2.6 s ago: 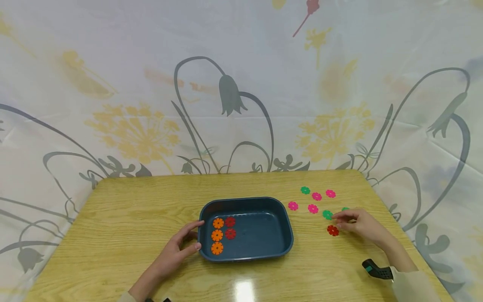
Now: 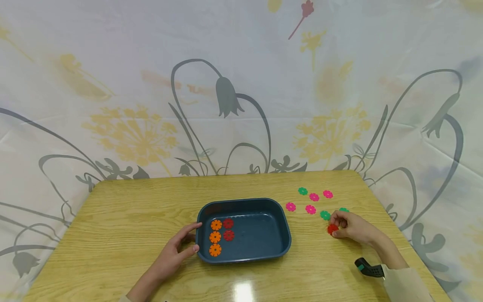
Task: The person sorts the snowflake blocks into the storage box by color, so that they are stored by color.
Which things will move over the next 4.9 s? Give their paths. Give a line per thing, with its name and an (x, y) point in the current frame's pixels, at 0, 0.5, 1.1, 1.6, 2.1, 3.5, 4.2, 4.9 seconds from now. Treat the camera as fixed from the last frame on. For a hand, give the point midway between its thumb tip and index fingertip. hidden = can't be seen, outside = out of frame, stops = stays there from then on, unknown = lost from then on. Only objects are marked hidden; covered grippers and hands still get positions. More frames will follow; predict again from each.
red snowflake block: (333, 229) (332, 228) (334, 228) (334, 228) (333, 226) (303, 208) (282, 210) (263, 212)
right hand: (332, 228) (332, 226) (334, 223) (334, 222) (334, 221) (306, 206) (284, 207) (264, 208)

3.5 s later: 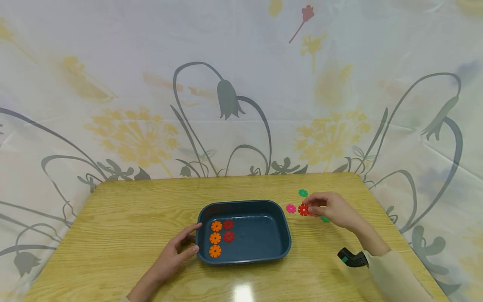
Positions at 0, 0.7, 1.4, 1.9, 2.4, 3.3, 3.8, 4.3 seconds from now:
red snowflake block: (303, 210) (283, 212) (263, 213) (251, 216) (244, 219) (234, 228) (230, 236) (230, 245)
right hand: (306, 207) (284, 208) (265, 209) (253, 211) (246, 214) (237, 223) (233, 230) (233, 239)

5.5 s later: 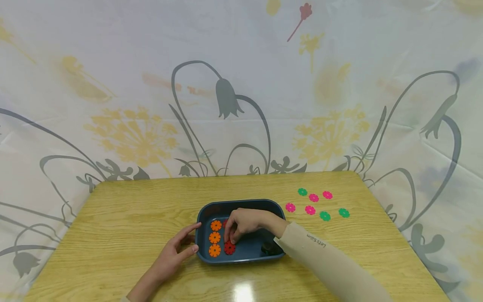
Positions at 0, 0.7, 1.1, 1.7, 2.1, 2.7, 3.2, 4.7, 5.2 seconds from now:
right hand: (232, 241) (232, 241) (231, 239) (230, 237) (229, 232) (243, 213) (272, 200) (344, 207) (342, 209)

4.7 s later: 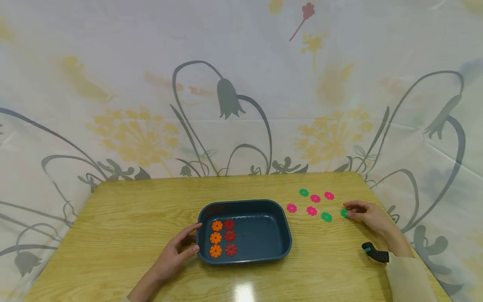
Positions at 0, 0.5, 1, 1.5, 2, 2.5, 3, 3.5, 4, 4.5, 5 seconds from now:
green snowflake block: (345, 213) (345, 214) (347, 215) (346, 216) (347, 214) (345, 212) (346, 209) (341, 205) (327, 200) (306, 199) (286, 201)
right hand: (346, 207) (344, 210) (346, 210) (348, 212) (349, 209) (349, 208) (350, 204) (345, 201) (331, 196) (310, 196) (290, 198)

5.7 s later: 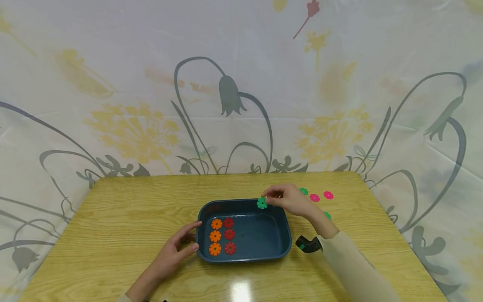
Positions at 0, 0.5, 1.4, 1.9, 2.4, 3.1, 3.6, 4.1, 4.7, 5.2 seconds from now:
green snowflake block: (262, 203) (251, 210) (242, 223) (243, 227) (242, 225) stops
right hand: (265, 199) (253, 205) (245, 218) (245, 223) (244, 222) (243, 222) (245, 221) (250, 214) (277, 197) (308, 199)

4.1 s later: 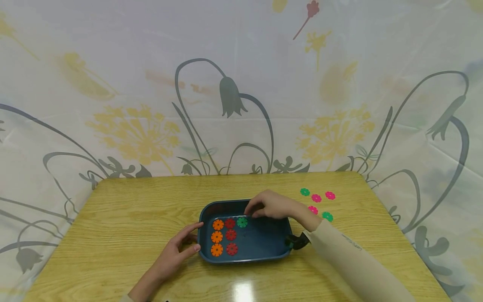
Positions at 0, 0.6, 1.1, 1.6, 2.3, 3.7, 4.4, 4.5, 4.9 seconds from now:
right hand: (251, 215) (278, 197) (310, 199) (327, 210) (329, 217) (331, 214) (332, 212) stops

